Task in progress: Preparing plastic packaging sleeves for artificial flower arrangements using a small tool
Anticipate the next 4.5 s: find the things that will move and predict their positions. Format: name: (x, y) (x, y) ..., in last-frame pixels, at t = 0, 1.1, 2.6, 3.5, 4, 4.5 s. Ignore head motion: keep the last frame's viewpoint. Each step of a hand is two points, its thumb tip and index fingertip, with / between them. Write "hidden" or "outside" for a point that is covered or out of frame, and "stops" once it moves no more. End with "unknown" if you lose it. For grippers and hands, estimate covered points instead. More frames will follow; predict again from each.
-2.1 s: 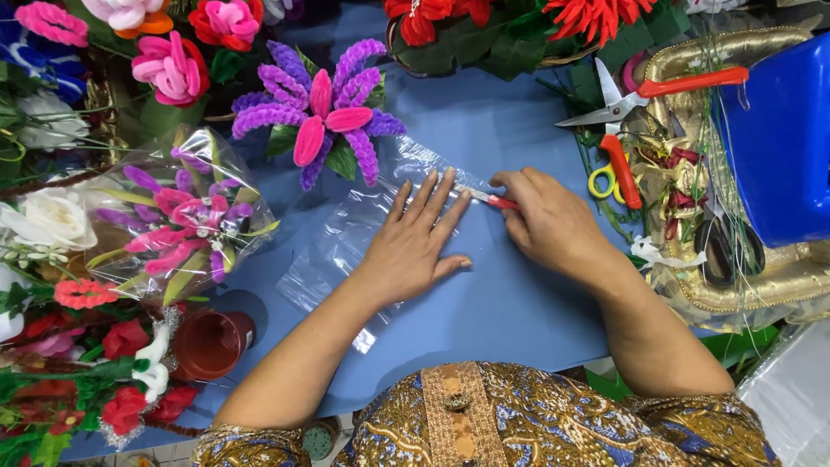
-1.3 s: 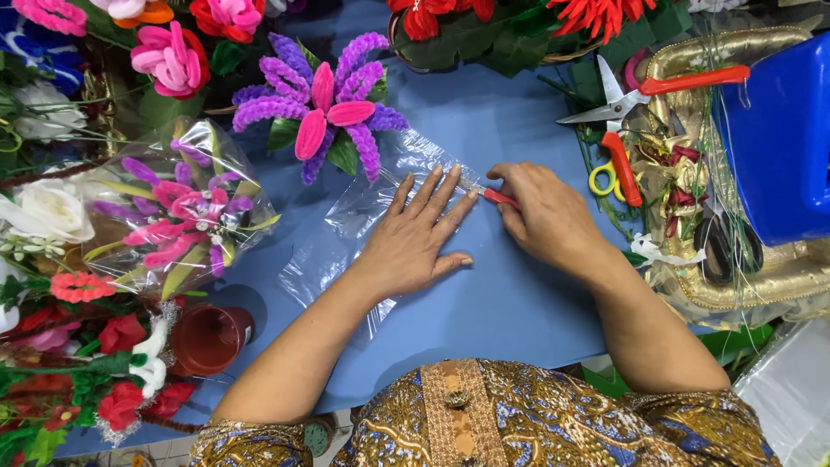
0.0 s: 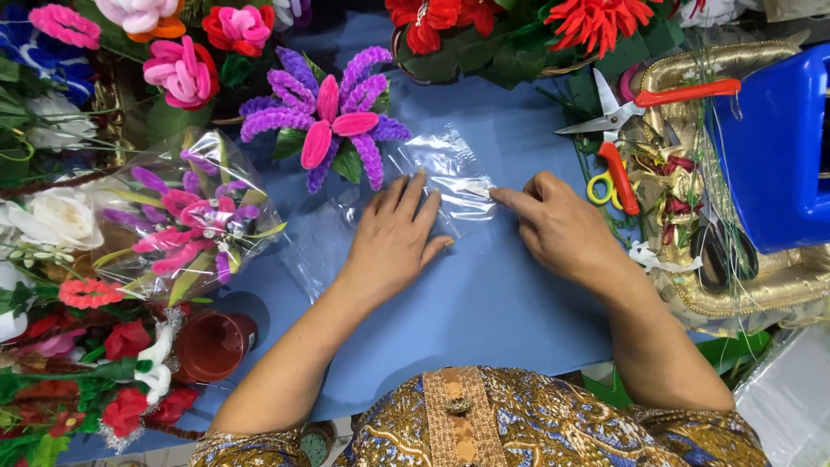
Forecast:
red utility knife: (498, 197) (496, 211) (494, 219) (505, 207) (475, 193) (481, 201)
clear plastic sleeve: (381, 218) (378, 227) (380, 234) (380, 232) (379, 233) (372, 240)
left hand: (450, 244)/(439, 194) (474, 278)/(474, 204) (467, 250)/(457, 186) (468, 249)/(467, 191) (467, 250)/(467, 193) (468, 246)/(464, 184)
right hand: (525, 219)/(497, 197) (501, 223)/(490, 185) (502, 228)/(490, 194) (512, 215)/(502, 183) (505, 215)/(477, 186) (501, 233)/(478, 210)

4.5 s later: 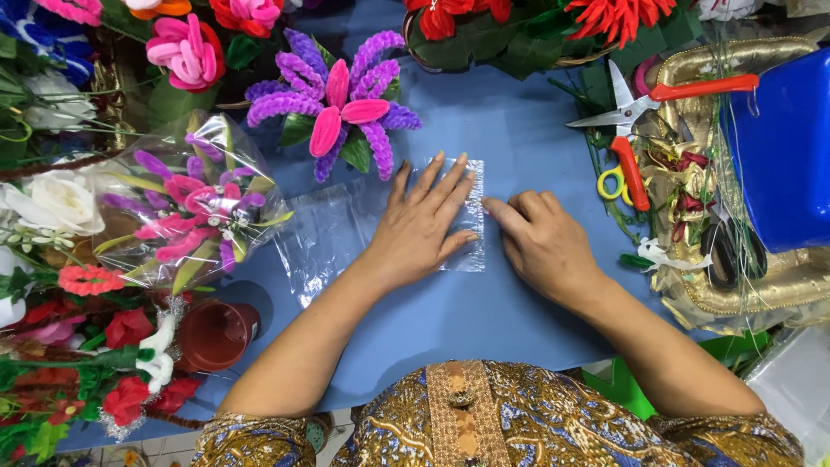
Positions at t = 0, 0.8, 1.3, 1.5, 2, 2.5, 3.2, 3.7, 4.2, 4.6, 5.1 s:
red utility knife: (491, 194) (501, 208) (511, 203) (502, 201) (519, 200) (530, 191) (530, 156) (545, 168) (540, 174) (537, 152) (590, 161)
clear plastic sleeve: (379, 231) (381, 231) (381, 231) (381, 231) (381, 231) (381, 231) (381, 231) (378, 231) (380, 237) (387, 242) (388, 245)
right hand: (510, 227)/(488, 203) (512, 217)/(501, 193) (519, 214)/(510, 187) (511, 212)/(500, 185) (527, 209)/(518, 182) (538, 200)/(530, 173) (535, 163)/(533, 149) (499, 157)/(492, 147) (496, 167)/(493, 154) (528, 153)/(510, 146) (546, 143)/(541, 129)

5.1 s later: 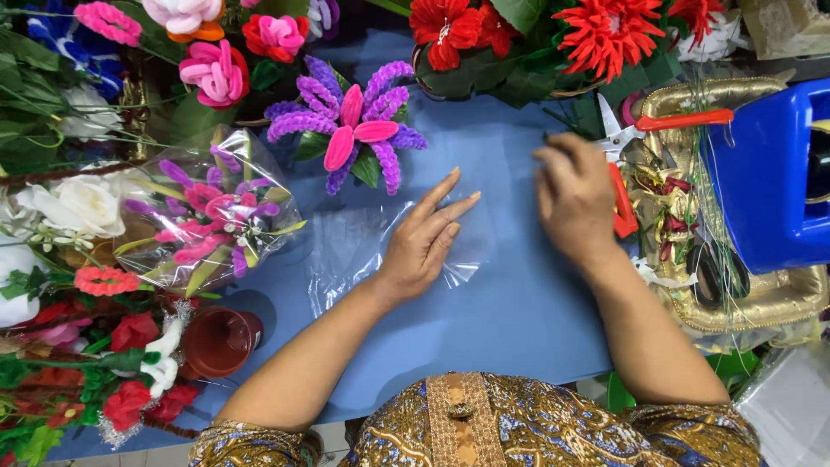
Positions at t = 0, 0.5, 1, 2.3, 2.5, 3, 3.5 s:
clear plastic sleeve: (399, 253) (393, 259) (380, 275) stops
purple and pink pipe-cleaner flower arrangement: (350, 128) (350, 128) (350, 128) (434, 169) (434, 170) (429, 169) (425, 167)
left hand: (456, 226)/(478, 198) (407, 203)/(424, 193) (381, 216)/(358, 193) (379, 180)/(380, 144) (401, 161)/(395, 147) (409, 143)/(403, 146) (392, 145)/(385, 174)
right hand: (544, 167)/(539, 154) (473, 198)/(463, 179) (427, 163)/(421, 142) (484, 192)/(488, 192) (509, 182)/(498, 181) (482, 182)/(467, 166) (461, 176)/(456, 179)

